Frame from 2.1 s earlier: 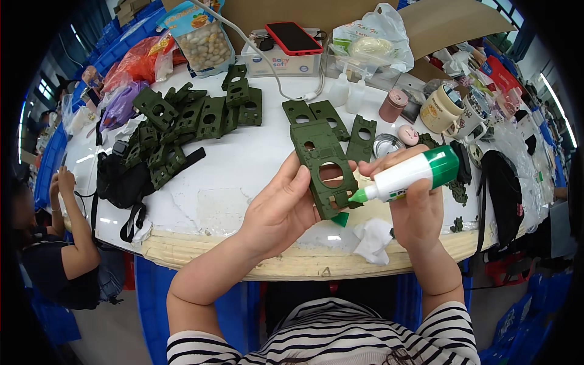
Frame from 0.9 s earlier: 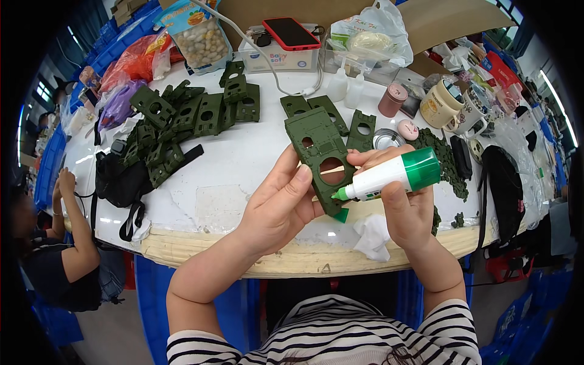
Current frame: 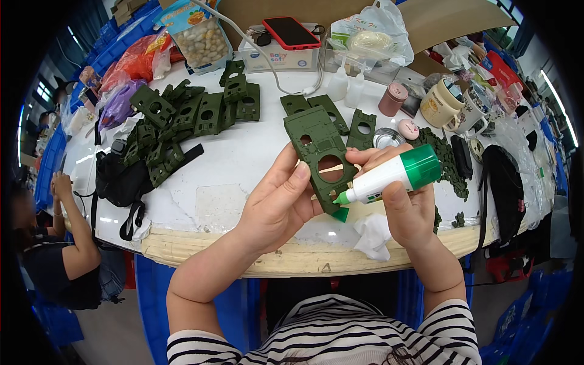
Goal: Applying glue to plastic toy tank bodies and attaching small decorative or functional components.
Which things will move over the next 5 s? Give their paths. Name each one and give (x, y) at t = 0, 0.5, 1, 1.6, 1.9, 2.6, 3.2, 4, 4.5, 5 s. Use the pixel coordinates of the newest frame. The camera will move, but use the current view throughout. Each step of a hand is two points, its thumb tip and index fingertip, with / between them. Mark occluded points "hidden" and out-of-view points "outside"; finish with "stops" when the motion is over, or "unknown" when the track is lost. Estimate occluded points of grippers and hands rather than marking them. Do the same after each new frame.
green plastic tank hull: hidden (320, 158) (322, 156) (322, 156) (322, 156) (321, 154) (318, 150) (270, 172) (267, 168) (267, 168)
green plastic tank hull: (235, 89) (235, 89) (235, 89) (235, 89) (235, 89) (235, 89) (235, 89) (235, 89) (234, 109) (234, 129)
white and green glue bottle: (391, 176) (405, 167) (406, 162) (405, 163) (405, 163) (405, 165) (417, 153) (431, 136) (438, 130) (530, 155)
right hand: (385, 193)/(367, 160) (412, 175)/(380, 157) (414, 168)/(390, 151) (411, 171)/(390, 151) (411, 167)/(389, 151) (414, 173)/(379, 156) (442, 146)/(398, 143) (456, 132)/(423, 123) (460, 125)/(430, 114) (550, 174)/(532, 138)

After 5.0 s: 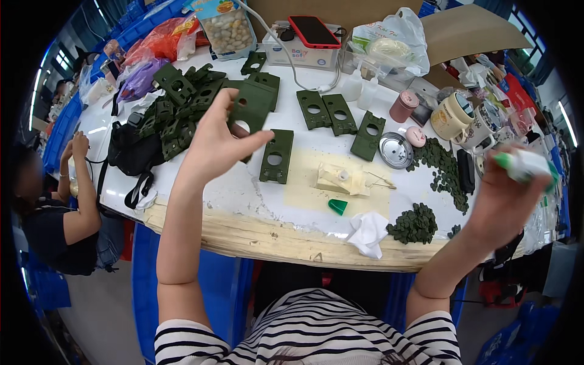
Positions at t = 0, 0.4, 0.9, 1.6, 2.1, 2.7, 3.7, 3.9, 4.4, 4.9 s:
green plastic tank hull: (246, 114) (330, 157) (329, 186) (329, 189) (330, 189) (329, 187) (318, 140) stops
white and green glue bottle: (527, 168) (427, 138) (389, 157) (387, 158) (387, 158) (389, 158) (392, 170) (382, 171) (376, 174) (376, 174)
left hand: (267, 135)/(250, 101) (351, 193)/(346, 146) (343, 213)/(349, 184) (346, 211)/(353, 184) (343, 212)/(350, 186) (344, 209)/(349, 184) (316, 144)/(325, 115) (320, 147)/(320, 115) (324, 153)/(317, 113) (323, 154)/(317, 113)
right hand: (546, 189)/(530, 151) (454, 145)/(410, 122) (395, 163)/(371, 153) (386, 164)/(368, 149) (384, 164)/(370, 149) (390, 164)/(367, 150) (399, 182)/(373, 159) (374, 184)/(363, 161) (361, 187)/(358, 162) (361, 187)/(358, 161)

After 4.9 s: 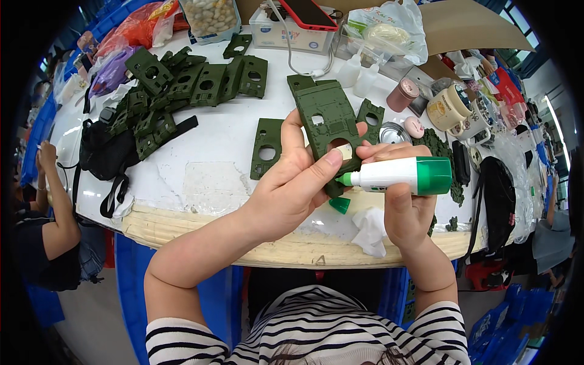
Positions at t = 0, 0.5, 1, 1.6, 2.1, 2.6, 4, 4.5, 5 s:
green plastic tank hull: (332, 136) (331, 135) (331, 135) (331, 134) (331, 135) (330, 134) (231, 64) (261, 76) (288, 97)
white and green glue bottle: (398, 175) (400, 176) (398, 177) (424, 157) (421, 157) (423, 158) (396, 225) (381, 231) (381, 231)
left hand: (338, 150)/(325, 101) (334, 145)/(324, 100) (335, 145)/(325, 100) (330, 137)/(325, 95) (331, 140)/(325, 94) (330, 137)/(326, 96) (223, 63)/(239, 40) (254, 79)/(264, 57) (286, 98)/(293, 73)
right hand: (382, 190)/(377, 160) (392, 192)/(381, 160) (383, 192)/(379, 162) (424, 163)/(407, 139) (418, 163)/(403, 140) (424, 164)/(406, 139) (393, 227)/(400, 205) (443, 362)/(470, 351) unknown

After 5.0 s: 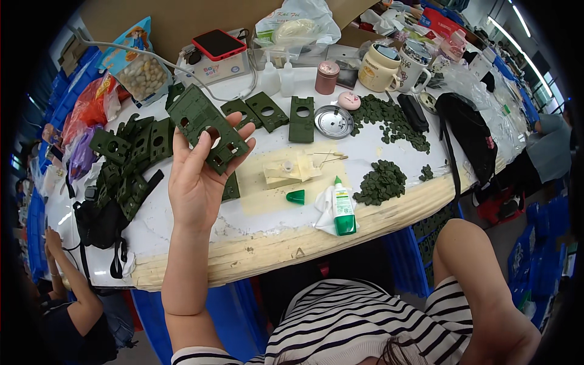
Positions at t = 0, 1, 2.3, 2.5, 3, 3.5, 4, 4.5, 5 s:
green plastic tank hull: (207, 130) (203, 134) (250, 151) (249, 153) (254, 161) (258, 168) (270, 172) (292, 191) (293, 190)
small green plastic hatch piece: hidden hidden hidden hidden (298, 130) (302, 136) (304, 136) (305, 153) (291, 166)
left hand: (203, 131)/(207, 108) (199, 139)/(201, 111) (249, 153)/(253, 132) (254, 160)/(253, 137) (266, 167)/(261, 141) (270, 173)/(267, 145) (280, 179)/(282, 151) (299, 199)/(305, 173) (299, 198)/(305, 173)

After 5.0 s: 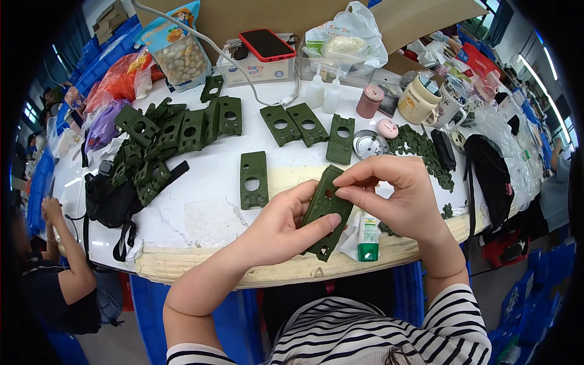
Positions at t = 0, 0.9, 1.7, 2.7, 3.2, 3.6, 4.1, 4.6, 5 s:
green plastic tank hull: (328, 211) (330, 215) (331, 216) (311, 190) (318, 187) (315, 178) (300, 162) (290, 151) (293, 151)
small green plastic hatch piece: (335, 189) (331, 199) (331, 198) (298, 171) (307, 172) (302, 162) (284, 148) (272, 143) (276, 142)
small green plastic hatch piece: hidden hidden hidden hidden hidden hidden (391, 121) (346, 173) (338, 183)
left hand: (334, 221)/(341, 196) (334, 226)/(340, 207) (334, 228)/(339, 207) (308, 186)/(319, 169) (309, 180)/(327, 166) (308, 175)/(323, 157) (290, 160)/(304, 137) (284, 156)/(291, 130) (288, 160)/(294, 131)
right hand: (347, 191)/(345, 182) (344, 204)/(348, 198) (342, 201)/(350, 196) (400, 209)/(405, 205) (395, 216)/(399, 213) (408, 179)/(403, 171) (390, 127)/(386, 116) (353, 175)/(347, 166) (346, 183)/(341, 182)

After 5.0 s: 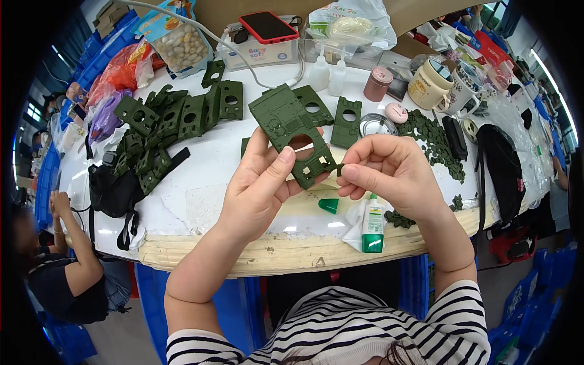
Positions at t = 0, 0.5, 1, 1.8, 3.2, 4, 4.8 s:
green plastic tank hull: (292, 135) (293, 136) (291, 135) (293, 136) (325, 130) (316, 165) (341, 188)
small green plastic hatch piece: (340, 170) (350, 163) (348, 159) (350, 160) (367, 130) (373, 141) (334, 175)
left hand: (286, 145)/(294, 114) (290, 147)/(295, 116) (290, 147)/(294, 117) (288, 147)/(294, 115) (313, 193)/(290, 110) (288, 156)/(308, 128) (330, 196)/(345, 165)
right hand: (349, 171)/(344, 169) (357, 164)/(348, 155) (358, 157)/(348, 150) (359, 156)/(350, 156) (372, 135)/(363, 132) (380, 150)/(376, 143) (345, 181)/(349, 173)

